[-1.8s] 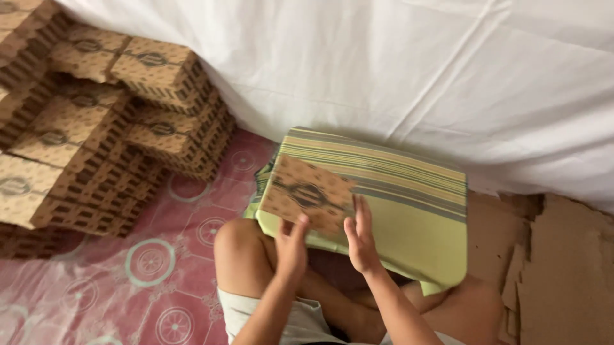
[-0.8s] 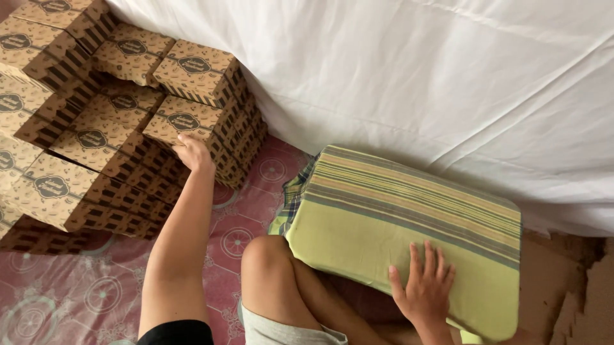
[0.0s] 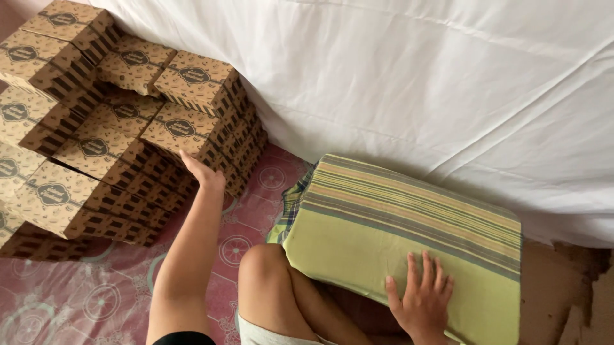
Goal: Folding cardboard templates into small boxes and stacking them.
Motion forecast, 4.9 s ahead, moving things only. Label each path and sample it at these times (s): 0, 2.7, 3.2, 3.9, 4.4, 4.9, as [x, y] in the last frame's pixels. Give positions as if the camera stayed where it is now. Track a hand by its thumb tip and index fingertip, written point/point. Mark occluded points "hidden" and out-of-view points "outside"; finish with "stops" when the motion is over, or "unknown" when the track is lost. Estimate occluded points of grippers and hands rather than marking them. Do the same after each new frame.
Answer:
assembled printed cardboard box: [181, 129] hidden hidden hidden hidden [191, 141]
flat cardboard box template: hidden [538, 295] [558, 298] outside [492, 306] [407, 304]
right hand: [390, 280]/[411, 256] outside outside outside [410, 307]/[408, 305] outside

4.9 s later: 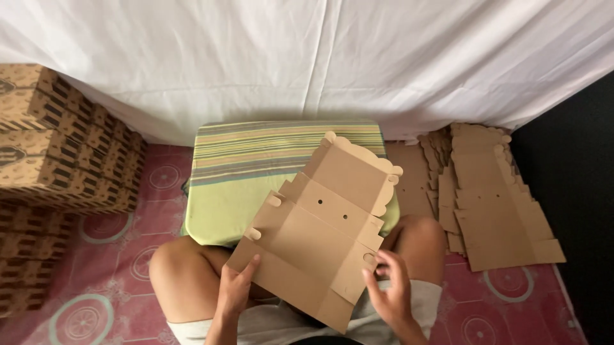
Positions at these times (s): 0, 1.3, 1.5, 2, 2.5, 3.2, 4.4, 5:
flat cardboard box template: [315, 228] [301, 183] [300, 181] [299, 176] [299, 165] stops
left hand: [257, 256]/[258, 246] [262, 252]/[224, 240] [268, 267]/[248, 242] [252, 252]/[247, 214] [302, 201]/[289, 180] [270, 230]/[250, 196] [260, 228]/[245, 202] [261, 229]/[245, 203]
right hand: [368, 270]/[379, 252] [358, 207]/[362, 185] [355, 261]/[361, 206] [354, 229]/[354, 223] [345, 188]/[362, 169] [342, 193]/[361, 169] [254, 259]/[265, 202] [333, 233]/[362, 196]

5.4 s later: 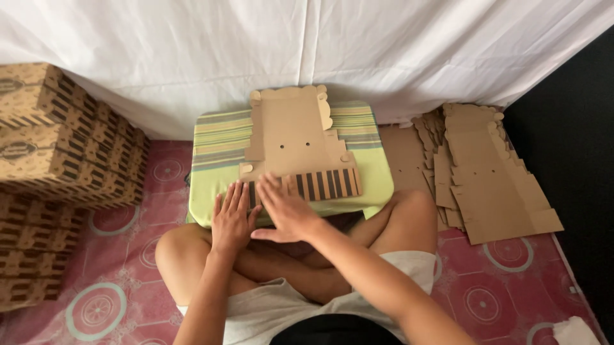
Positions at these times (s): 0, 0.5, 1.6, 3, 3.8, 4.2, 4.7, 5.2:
flat cardboard box template: [296, 149] [296, 148] [296, 149] [296, 148] [296, 150] [299, 170] [300, 159] [298, 157]
left hand: [262, 207]/[246, 185] [257, 197]/[243, 181] [326, 200]/[299, 168] [274, 191]/[249, 175] [272, 213]/[255, 182] [261, 232]/[257, 208] [244, 172]/[242, 187] [273, 169]/[265, 155]
right hand: [248, 239]/[256, 186] [335, 212]/[359, 168] [345, 206]/[351, 168] [326, 218]/[334, 174] [329, 208]/[336, 173] [357, 218]/[344, 198] [345, 159]/[365, 137] [320, 165]/[324, 144]

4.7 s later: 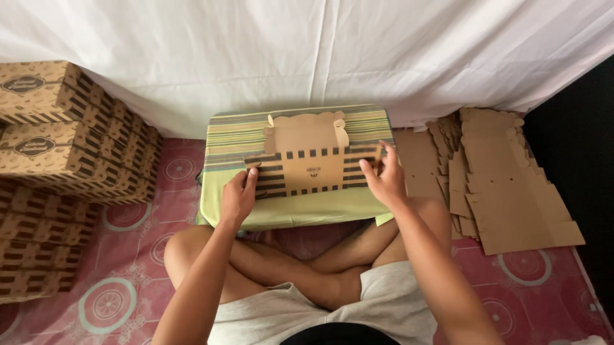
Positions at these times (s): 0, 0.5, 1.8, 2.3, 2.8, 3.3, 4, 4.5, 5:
left hand: [254, 173]/[252, 188] [283, 170]/[276, 156] [353, 160]/[344, 137] [296, 166]/[281, 146] [271, 170]/[260, 152] [272, 171]/[260, 153] [271, 172]/[261, 152] [275, 169]/[260, 152] [362, 172]/[350, 147]
right hand: [358, 163]/[378, 141] [331, 168]/[336, 146] [339, 173]/[338, 146] [333, 168]/[341, 144] [275, 164]/[277, 143] [289, 176]/[301, 149] [259, 189]/[263, 153] [340, 168]/[353, 142] [351, 182]/[353, 144]

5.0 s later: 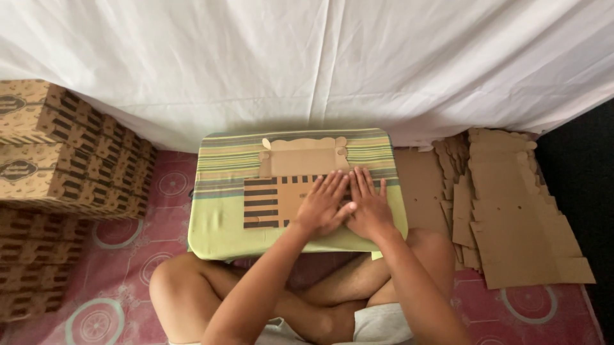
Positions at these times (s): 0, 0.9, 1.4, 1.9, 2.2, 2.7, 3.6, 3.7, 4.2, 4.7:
flat cardboard box template: [304, 187] [305, 188] [304, 189] [303, 188] [303, 189] [304, 188] [303, 189] [303, 189] [304, 199] [304, 200]
left hand: [359, 210]/[348, 179] [362, 207]/[350, 179] [265, 201]/[249, 181] [266, 202]/[246, 181] [267, 202]/[246, 182] [364, 208]/[349, 176] [263, 200]/[238, 180] [258, 199]/[237, 184] [253, 212]/[239, 197] unknown
right hand: [347, 215]/[352, 175] [346, 213]/[351, 176] [332, 207]/[350, 179] [250, 213]/[259, 182] [311, 204]/[324, 175] [340, 211]/[348, 177] [327, 205]/[346, 174] [328, 207]/[347, 175] [349, 205]/[368, 178] [353, 214]/[362, 201]

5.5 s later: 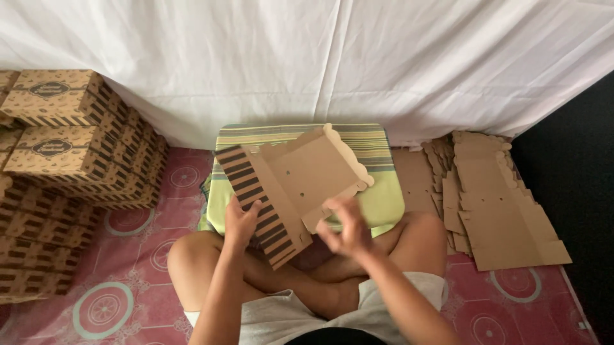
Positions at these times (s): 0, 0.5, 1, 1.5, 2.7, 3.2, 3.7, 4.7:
flat cardboard box template: [293, 190] [321, 182] [314, 188] stops
left hand: [258, 199]/[250, 191] [283, 187]/[266, 175] [291, 185]/[282, 164] [313, 207]/[298, 176] [315, 205]/[298, 175] stops
right hand: [320, 227]/[326, 207] [380, 169]/[393, 157] [303, 216]/[304, 204] [309, 199]/[318, 177] [323, 231]/[333, 201] [303, 160]/[316, 139] [328, 234]/[341, 200] [324, 229]/[337, 198]

